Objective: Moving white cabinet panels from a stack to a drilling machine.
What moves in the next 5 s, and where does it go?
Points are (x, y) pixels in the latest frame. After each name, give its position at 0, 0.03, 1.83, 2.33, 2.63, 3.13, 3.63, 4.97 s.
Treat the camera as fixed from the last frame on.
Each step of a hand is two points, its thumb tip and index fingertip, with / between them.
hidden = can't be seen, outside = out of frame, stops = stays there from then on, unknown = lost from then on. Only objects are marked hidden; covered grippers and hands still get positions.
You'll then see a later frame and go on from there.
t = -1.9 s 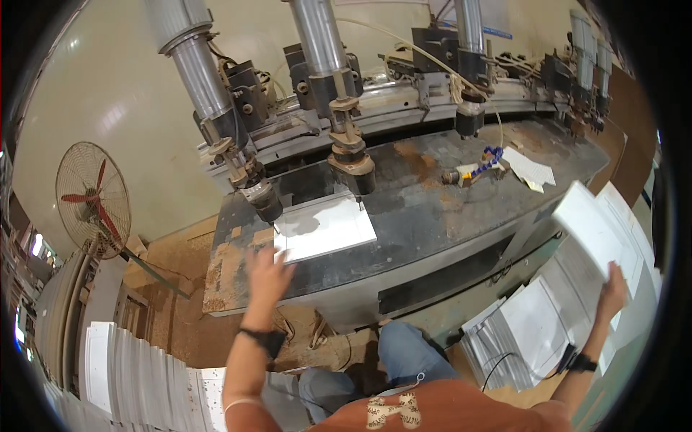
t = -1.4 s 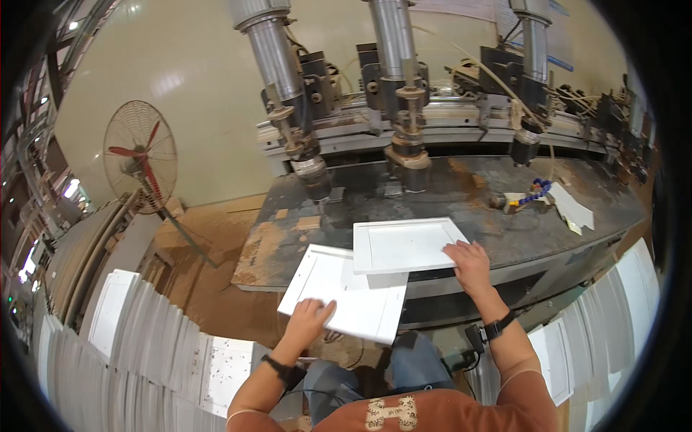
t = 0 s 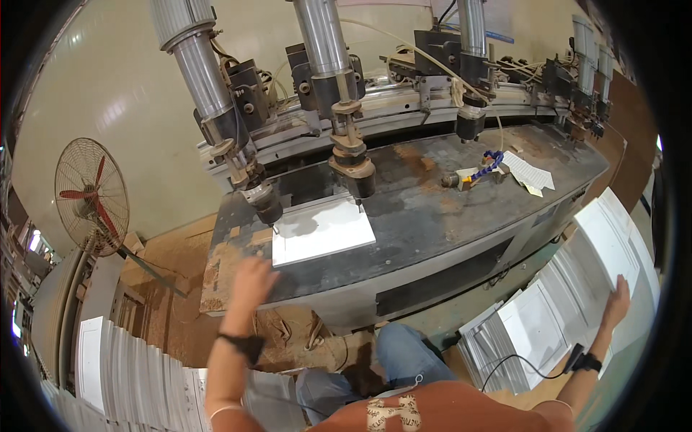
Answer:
white cabinet panel: (608, 244) (603, 246) (321, 230) (317, 231) (312, 304) (114, 335) (85, 359) (85, 359)
white cabinet panel: hidden hidden (614, 236) (499, 237) (380, 240) (322, 224) (321, 229) (185, 351)
left hand: (274, 275)/(268, 265) (289, 271)/(282, 260) (117, 346)/(105, 340) (339, 260)/(324, 246) (299, 333)/(304, 319) (118, 377)/(112, 358) (97, 364)/(85, 365) (182, 386)/(181, 372)
right hand: (616, 295)/(623, 277) (612, 295)/(618, 276) (618, 279)/(628, 261) (550, 277)/(543, 258) (427, 250)/(415, 237) (354, 249)/(351, 229) (519, 228)/(521, 204) (352, 249)/(348, 233)

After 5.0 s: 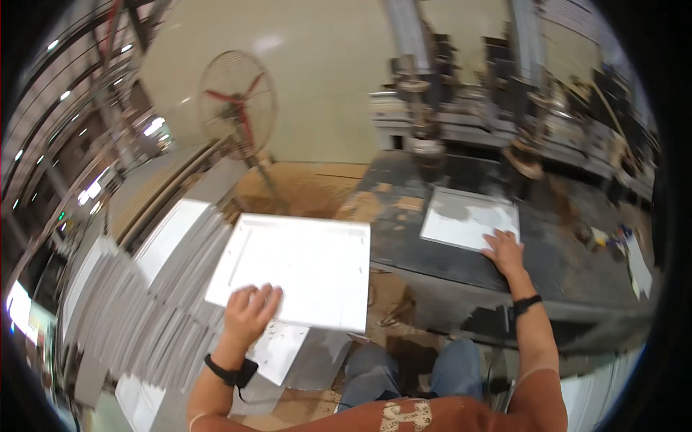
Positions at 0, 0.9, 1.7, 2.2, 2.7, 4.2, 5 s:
white cabinet panel: (294, 271) (170, 233) (170, 233) (170, 233) hidden hidden hidden
white cabinet panel: (471, 220) (464, 222) (446, 270) (286, 261) (170, 225) (170, 225) hidden
white cabinet panel: hidden hidden (519, 271) (464, 219) (466, 223) (271, 252) (169, 224)
left hand: (268, 300)/(278, 288) (197, 238)/(189, 226) (425, 297)/(435, 284) (251, 292)/(261, 280) (182, 240)/(166, 229) (250, 281)/(266, 266) (211, 225)/(202, 211)

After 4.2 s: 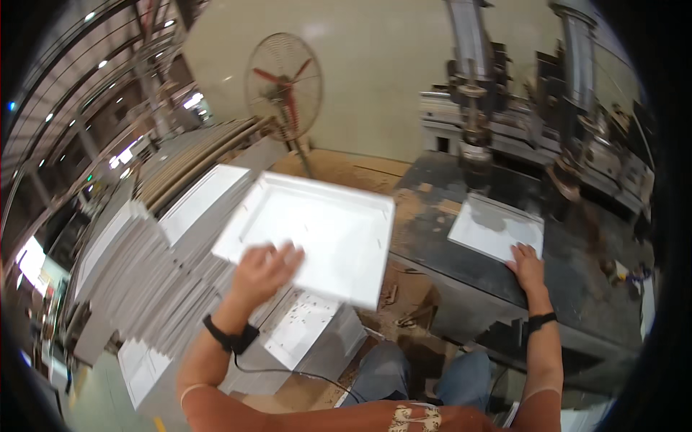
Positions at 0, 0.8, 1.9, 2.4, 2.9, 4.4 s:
white cabinet panel: (308, 238) (203, 197) (203, 197) hidden hidden hidden
white cabinet panel: (497, 230) (498, 232) (367, 279) (195, 187) (194, 196) hidden
white cabinet panel: hidden hidden (501, 233) (493, 233) (493, 233) (194, 193)
left hand: (281, 264)/(300, 251) (245, 204)/(238, 189) (334, 301)/(348, 297) (194, 196)/(190, 190) (259, 199)/(255, 182) (212, 200)/(202, 189)

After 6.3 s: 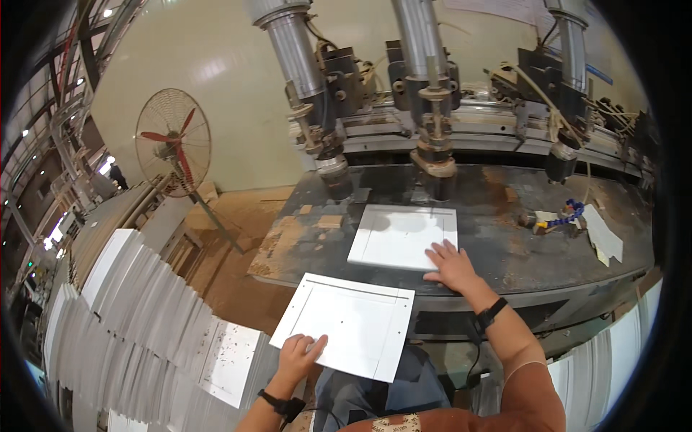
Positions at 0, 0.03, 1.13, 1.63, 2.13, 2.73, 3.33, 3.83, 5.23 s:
white cabinet panel: (344, 324) (338, 329) (103, 265) (103, 265) (103, 265) hidden hidden hidden hidden
white cabinet panel: (404, 238) (400, 234) (381, 236) (383, 232) (333, 313) (108, 243) (100, 264) (100, 264) hidden
white cabinet panel: hidden hidden hidden (573, 319) (407, 240) (382, 234) (384, 233) (381, 235) (96, 260)
white cabinet panel: hidden hidden hidden hidden hidden hidden (626, 350) (609, 355) (381, 235)
left hand: (317, 347)/(325, 335) (310, 352)/(318, 342) (120, 267)/(108, 268) (396, 259)/(388, 240) (312, 337)/(328, 328) (111, 250)/(112, 240) (146, 244)/(137, 233) (391, 264)/(379, 244) (102, 262)/(99, 258)

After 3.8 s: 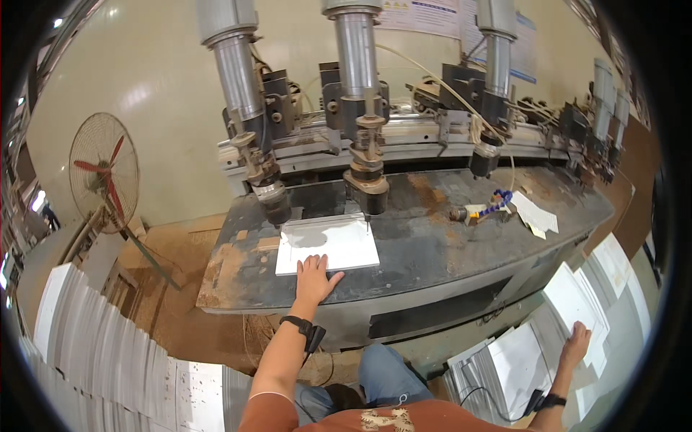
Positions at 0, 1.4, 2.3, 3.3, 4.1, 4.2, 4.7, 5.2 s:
white cabinet panel: (327, 246) (49, 303) (52, 301) (52, 301) hidden hidden hidden hidden
white cabinet panel: (573, 307) (326, 247) (330, 244) (192, 337) (48, 297) stops
white cabinet panel: hidden hidden (577, 310) (330, 241) (323, 243) (323, 243) (330, 250) (248, 345)
white cabinet panel: hidden hidden hidden hidden (571, 304) (571, 304) (489, 287) (346, 245)
left hand: (341, 273)/(325, 255) (55, 305)/(51, 301) (334, 271)/(323, 254) (177, 371)/(181, 358) (73, 289)/(61, 279) (122, 277)/(114, 261) (345, 280)/(332, 260) (223, 374)/(236, 363)
right hand: (575, 336)/(578, 324) (396, 264)/(395, 239) (572, 354)/(583, 333) (360, 268)/(357, 249) unknown

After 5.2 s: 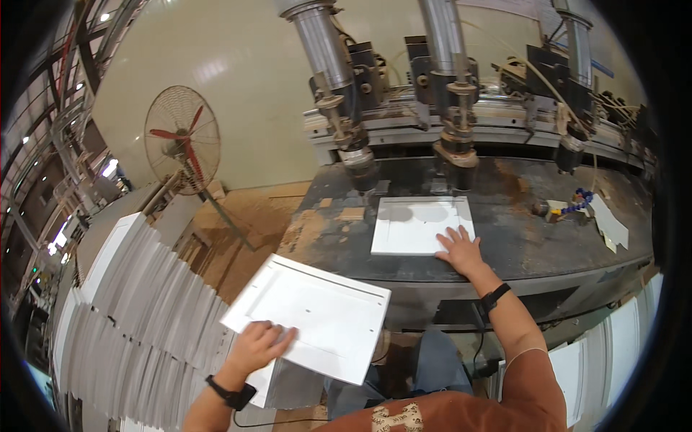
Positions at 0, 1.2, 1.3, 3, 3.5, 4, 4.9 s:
white cabinet panel: (309, 315) (103, 254) (103, 254) hidden hidden hidden hidden
white cabinet panel: (423, 226) (97, 252) (97, 252) (97, 252) (97, 252) (97, 252) hidden
white cabinet panel: (624, 337) (624, 337) (615, 336) (408, 225) (408, 225) (393, 266) (99, 238)
white cabinet panel: hidden hidden hidden hidden (615, 344) (473, 255) (409, 217)
left hand: (277, 340)/(292, 331) (234, 231)/(229, 216) (322, 240)/(324, 224) (110, 250)/(97, 256) (322, 230)/(319, 215) (388, 297)/(384, 285) (85, 263)/(83, 255)

